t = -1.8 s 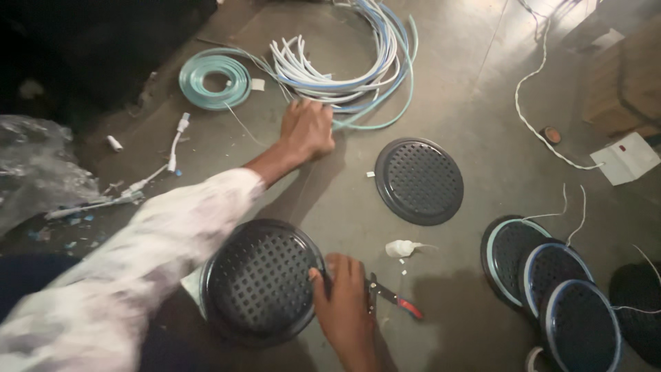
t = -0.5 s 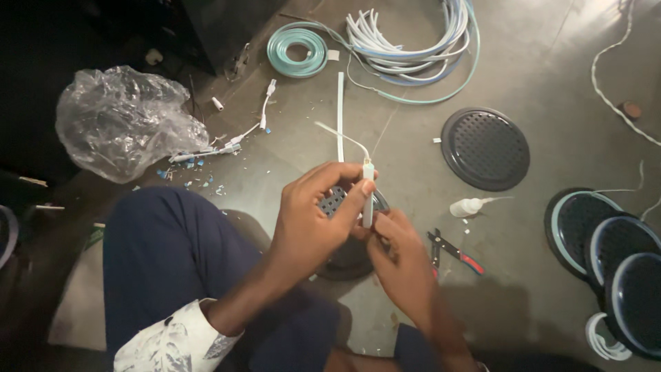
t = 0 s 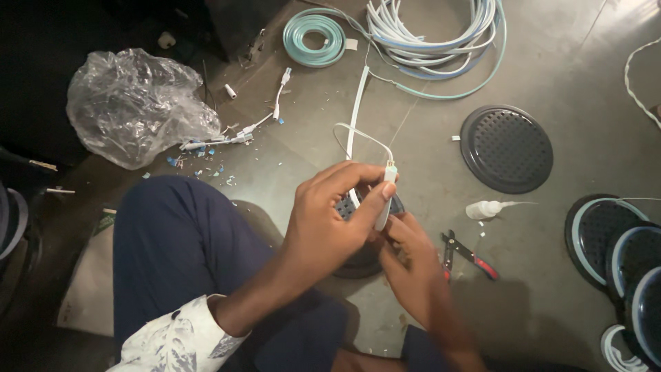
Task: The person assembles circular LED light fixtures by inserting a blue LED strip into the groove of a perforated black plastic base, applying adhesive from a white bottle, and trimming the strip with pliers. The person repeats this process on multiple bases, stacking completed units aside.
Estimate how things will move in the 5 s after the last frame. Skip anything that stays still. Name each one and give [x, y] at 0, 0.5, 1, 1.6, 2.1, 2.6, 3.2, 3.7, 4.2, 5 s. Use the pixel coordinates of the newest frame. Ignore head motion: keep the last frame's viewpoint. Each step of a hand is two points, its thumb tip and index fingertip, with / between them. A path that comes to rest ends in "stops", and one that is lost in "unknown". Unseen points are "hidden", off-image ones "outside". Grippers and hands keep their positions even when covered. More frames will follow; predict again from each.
light blue LED strip with wire lead: [380, 217] [380, 220] [339, 217] [358, 221] [359, 221] [361, 221] [368, 224] [318, 167] [322, 169] [364, 230]
left hand: [385, 191]/[383, 176] [386, 192]/[384, 177] [389, 194]/[387, 169] [392, 211]/[400, 190] [394, 214]/[404, 198] [391, 215]/[400, 203] [396, 213]/[403, 192] [395, 214]/[404, 192] [394, 218]/[403, 194] [391, 222]/[397, 200]
right hand: [381, 244]/[367, 225] [377, 243]/[367, 227] [363, 255]/[356, 223] [444, 194]/[416, 188] [437, 197]/[425, 206] [434, 198]/[418, 211] [430, 219]/[432, 206] [428, 219]/[432, 206] [428, 213]/[429, 207] [423, 214]/[416, 214]

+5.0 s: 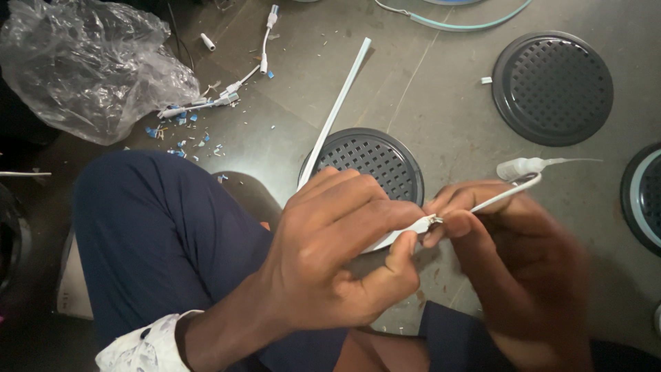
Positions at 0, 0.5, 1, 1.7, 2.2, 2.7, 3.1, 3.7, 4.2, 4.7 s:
light blue LED strip with wire lead: [367, 248] [309, 165] [307, 165] [366, 250] [357, 250] [357, 252] [356, 238] [352, 211] [380, 227] [407, 233]
perforated round black plastic base: [362, 183] [362, 183] [362, 183] [362, 183] [362, 183] [362, 183] [362, 183] [362, 183] [369, 180] [390, 187]
left hand: [403, 244]/[411, 217] [405, 236]/[412, 213] [408, 235]/[413, 216] [401, 245]/[410, 222] [400, 244]/[409, 237] [395, 246]/[404, 239] [397, 220]/[409, 208] [271, 85]/[291, 90] [311, 161]/[305, 159] [357, 145]/[361, 131]
right hand: [452, 216]/[441, 213] [441, 238]/[452, 208] [439, 239]/[453, 212] [461, 223]/[454, 215] [457, 220]/[439, 236] [458, 222]/[437, 233] [431, 218]/[419, 209] [359, 230]/[365, 216] [390, 191]/[410, 166] [422, 202]/[440, 204]

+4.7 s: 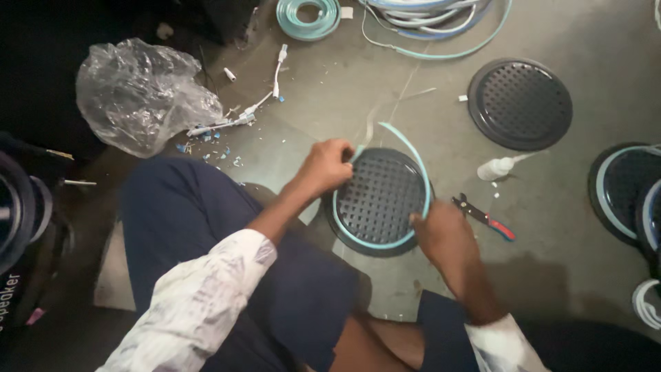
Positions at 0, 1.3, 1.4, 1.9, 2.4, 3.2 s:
light blue LED strip with wire lead: [398, 244] [383, 188] [405, 176] [470, 193] [408, 228] [292, 138]
perforated round black plastic base: [379, 200] [394, 202] stops
left hand: [349, 162]/[353, 149] [348, 93]/[337, 108] [346, 66]/[339, 83] [336, 51]/[346, 58] [397, 90]/[417, 111] [338, 85]/[341, 81]
right hand: [410, 214]/[428, 216] [383, 211]/[387, 204] [401, 198]/[396, 185] [481, 179]/[440, 176] [399, 222]/[395, 205] [359, 259]/[350, 236]

